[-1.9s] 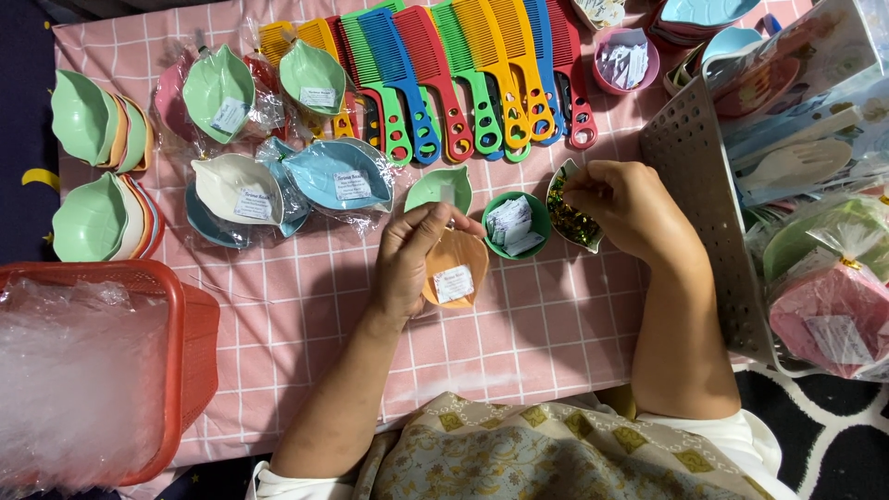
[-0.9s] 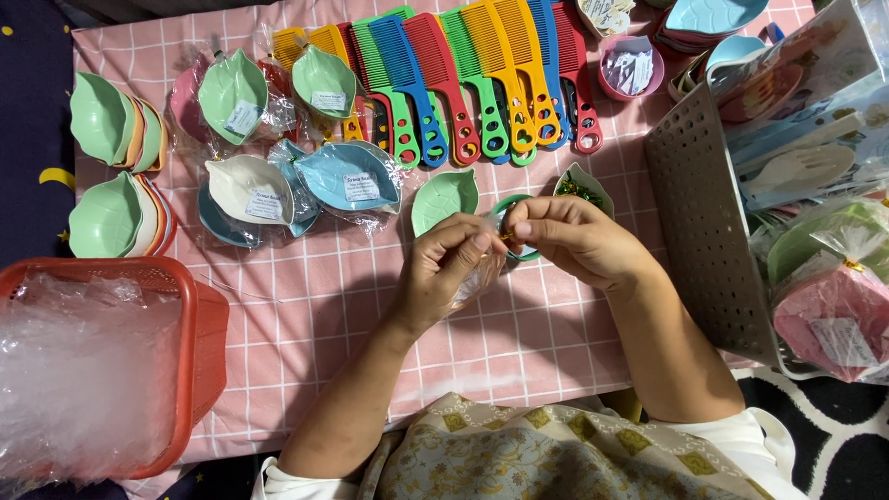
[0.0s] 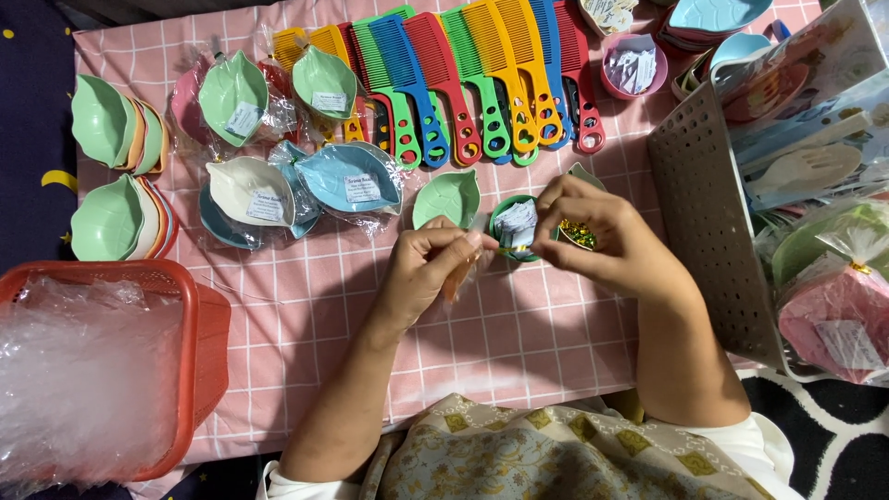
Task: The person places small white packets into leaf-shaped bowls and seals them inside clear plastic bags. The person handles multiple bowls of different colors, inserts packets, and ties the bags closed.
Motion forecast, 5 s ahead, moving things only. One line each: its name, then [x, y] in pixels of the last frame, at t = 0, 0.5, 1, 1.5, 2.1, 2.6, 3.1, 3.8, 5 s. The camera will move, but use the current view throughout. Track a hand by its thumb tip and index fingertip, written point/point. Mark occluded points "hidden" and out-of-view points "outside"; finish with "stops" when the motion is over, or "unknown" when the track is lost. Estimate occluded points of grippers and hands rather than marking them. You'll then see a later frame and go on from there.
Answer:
orange leaf bowl in clear bag with label: [457, 275] [480, 290] [484, 300] [467, 282] [466, 272] [470, 264] [474, 263] [476, 261] [477, 280]
gold twist tie: [520, 249] [498, 253] [488, 259] [466, 252] [468, 249] [470, 246] [478, 246] [488, 244] hidden
left hand: [484, 233]/[495, 249] [496, 249]/[488, 278] [489, 258]/[493, 246] [468, 255]/[477, 240] [463, 241]/[469, 234] [457, 235]/[465, 233] [464, 239]/[476, 241] [479, 240]/[471, 234] [486, 235]/[482, 222]
right hand: [530, 251]/[537, 248] [502, 269]/[512, 263] [495, 264]/[501, 267] [474, 258]/[479, 259] [468, 256]/[479, 255] [479, 242]/[477, 244] [485, 244]/[480, 246] [483, 248]/[483, 241] [486, 235]/[481, 222]

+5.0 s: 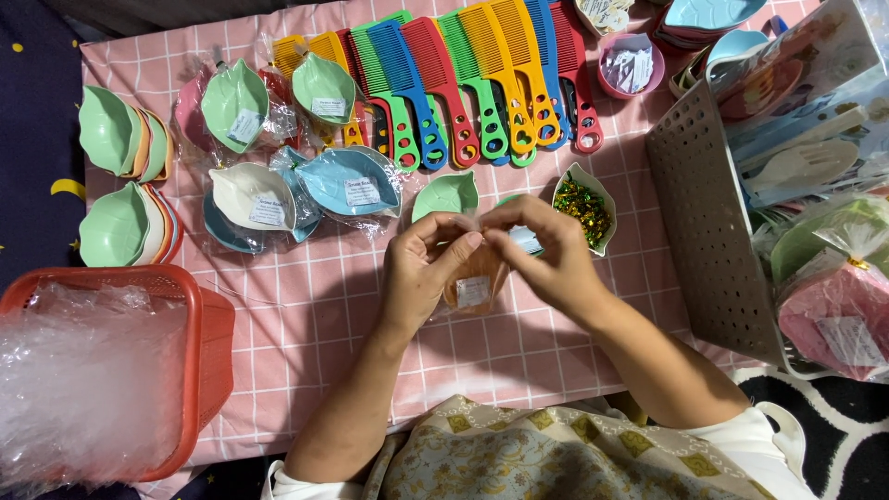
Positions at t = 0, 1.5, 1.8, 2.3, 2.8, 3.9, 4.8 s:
orange leaf bowl in clear bag with label: [474, 279] [486, 280] [491, 277] [468, 246] [476, 260] [487, 222] [110, 118]
gold twist tie: hidden hidden hidden [468, 205] [470, 208] [513, 167] [78, 59]
left hand: [482, 235]/[478, 223] [498, 250]/[504, 246] [500, 246]/[504, 236] [454, 214]/[454, 203] [460, 222]/[459, 220] [456, 227]/[448, 216] [68, 162]/[52, 129]
right hand: [481, 235]/[476, 222] [484, 232]/[481, 228] [486, 228]/[482, 226] [487, 218]/[477, 191] [481, 227]/[480, 223] [518, 197]/[513, 193] [494, 206]/[505, 177]

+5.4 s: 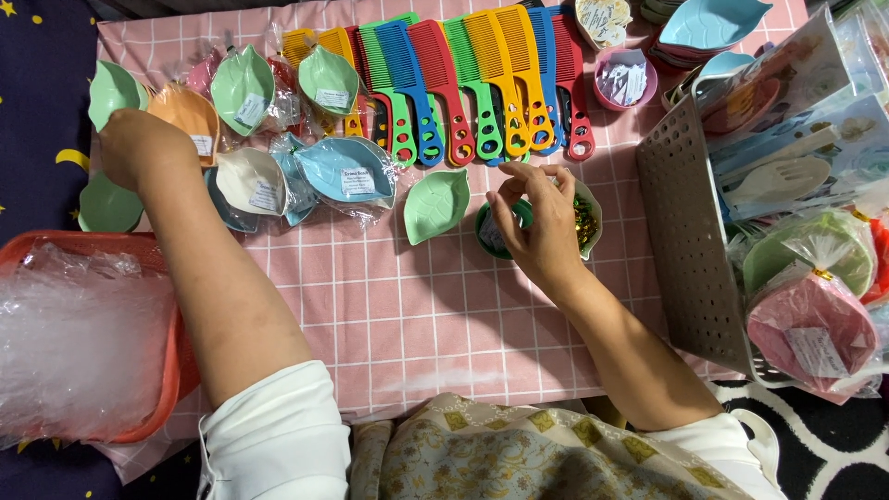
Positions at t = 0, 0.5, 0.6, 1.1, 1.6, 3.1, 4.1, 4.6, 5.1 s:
orange leaf bowl in clear bag with label: [185, 124] [205, 136] stops
green leaf-shaped bowl: [436, 206] [436, 206] [436, 206] [436, 206] [436, 206] [512, 182] [475, 239] [447, 217] [446, 217]
clear plastic bag: hidden hidden hidden hidden [131, 342] [462, 283] [465, 280] [442, 248] [441, 248]
left hand: [150, 144]/[134, 127] [137, 140]/[134, 133] [101, 178]/[100, 155] [139, 375]/[111, 378] [82, 431]/[88, 401] [458, 238]/[466, 236] [466, 252]/[476, 221] [434, 222]/[437, 196] [433, 222]/[437, 196]
right hand: [491, 194]/[500, 168] [491, 193]/[501, 171] [493, 193]/[500, 171] [505, 185]/[515, 164] [467, 214]/[472, 186] [550, 168]/[556, 134] [510, 209]/[502, 191] [547, 232]/[535, 228] [542, 244]/[538, 231]

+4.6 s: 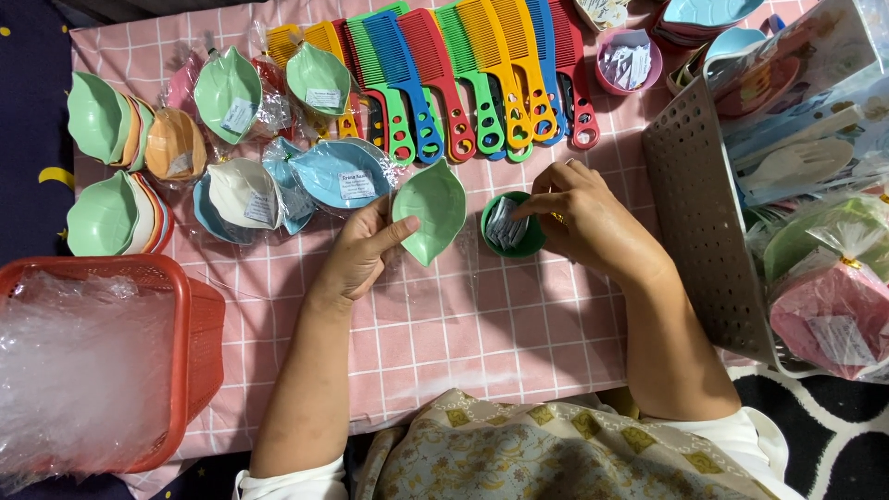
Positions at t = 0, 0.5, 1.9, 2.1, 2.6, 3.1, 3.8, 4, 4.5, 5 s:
green leaf-shaped bowl: [429, 212] [428, 212] [475, 238] [464, 249] [474, 272] [474, 259] [471, 257] [470, 253] [473, 259] [471, 271]
clear plastic bag: [428, 243] [427, 244] [464, 278] [464, 278] [469, 282] [475, 264] [476, 248] [476, 244] [477, 249] [472, 257]
small white paper packet: hidden hidden [467, 240] [457, 250] [467, 273] [474, 258] [464, 257] [465, 253] [470, 259] [466, 273]
left hand: [418, 217]/[420, 190] [417, 217]/[419, 190] [461, 241]/[476, 219] [455, 238]/[470, 215] [447, 218]/[469, 205] [447, 217]/[456, 200] [450, 221]/[453, 214] [440, 214]/[443, 209] [438, 209]/[437, 204] [445, 226]/[441, 225]
right hand: [535, 221]/[522, 217] [530, 233]/[525, 220] [502, 196]/[491, 181] [481, 233]/[479, 206] [486, 223]/[486, 217] [498, 208]/[499, 206] [507, 207]/[514, 187] [506, 197]/[514, 164] [490, 223]/[501, 170] [460, 242]/[475, 235]

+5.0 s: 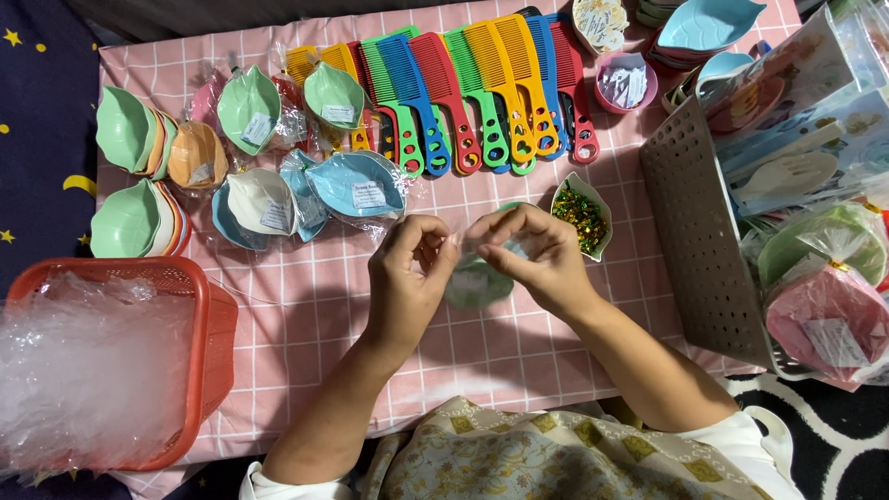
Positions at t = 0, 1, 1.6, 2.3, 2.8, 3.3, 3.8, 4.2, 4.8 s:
green leaf-shaped bowl: [478, 278] [479, 272] [490, 282] [481, 279] [482, 275] [487, 277] [499, 278] [487, 289] [497, 289]
clear plastic bag: [478, 267] [483, 263] [489, 275] [479, 274] [479, 271] [484, 273] [498, 275] [486, 289] [497, 289]
small white paper packet: [472, 282] hidden hidden hidden hidden hidden hidden hidden [498, 303]
left hand: [452, 238]/[448, 236] [462, 246]/[465, 238] [470, 256]/[471, 246] [459, 249]/[457, 254] [477, 255]/[469, 252] [465, 248]/[468, 253] [477, 253]/[485, 257] [495, 261]/[515, 230] [497, 252]/[516, 255]
right hand: [467, 252]/[481, 246] [474, 250]/[480, 219] [474, 252]/[472, 244] [475, 258]/[472, 253] [481, 252]/[479, 243] [478, 255]/[480, 247] [483, 267]/[492, 256] [495, 252]/[500, 247] [569, 204]/[568, 192]

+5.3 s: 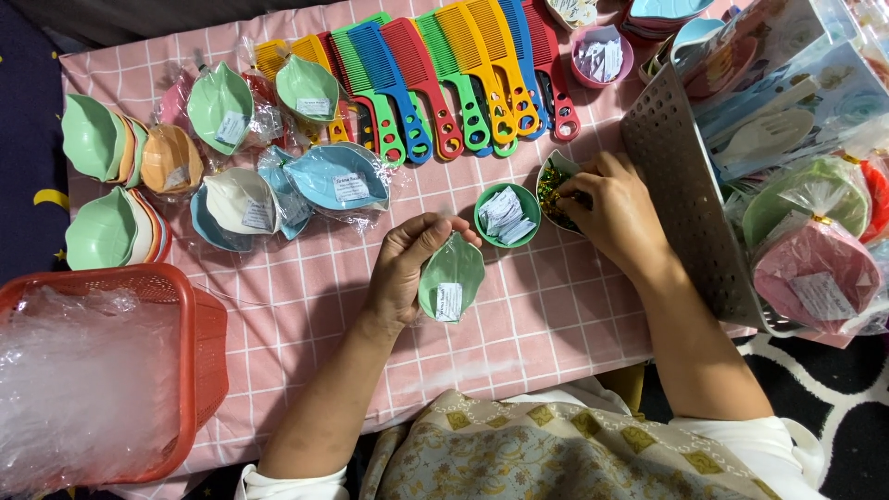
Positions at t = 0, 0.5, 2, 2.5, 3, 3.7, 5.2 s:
clear plastic bag: [450, 278] [449, 279] [475, 279] [453, 259] [466, 278] [460, 266] [460, 298]
gold twist tie: hidden hidden [516, 256] [504, 242] [479, 240] hidden hidden
left hand: [446, 221]/[464, 225] [451, 221]/[467, 228] [504, 271]/[503, 274] [465, 237]/[471, 236] [470, 244]/[477, 236] [449, 265]/[466, 248] [454, 289]/[456, 290]
right hand: [568, 201]/[564, 194] [568, 195]/[566, 186] [520, 250]/[519, 248] [505, 255]/[505, 252] [480, 250]/[481, 245] [478, 264]/[475, 266] [468, 288]/[459, 284]

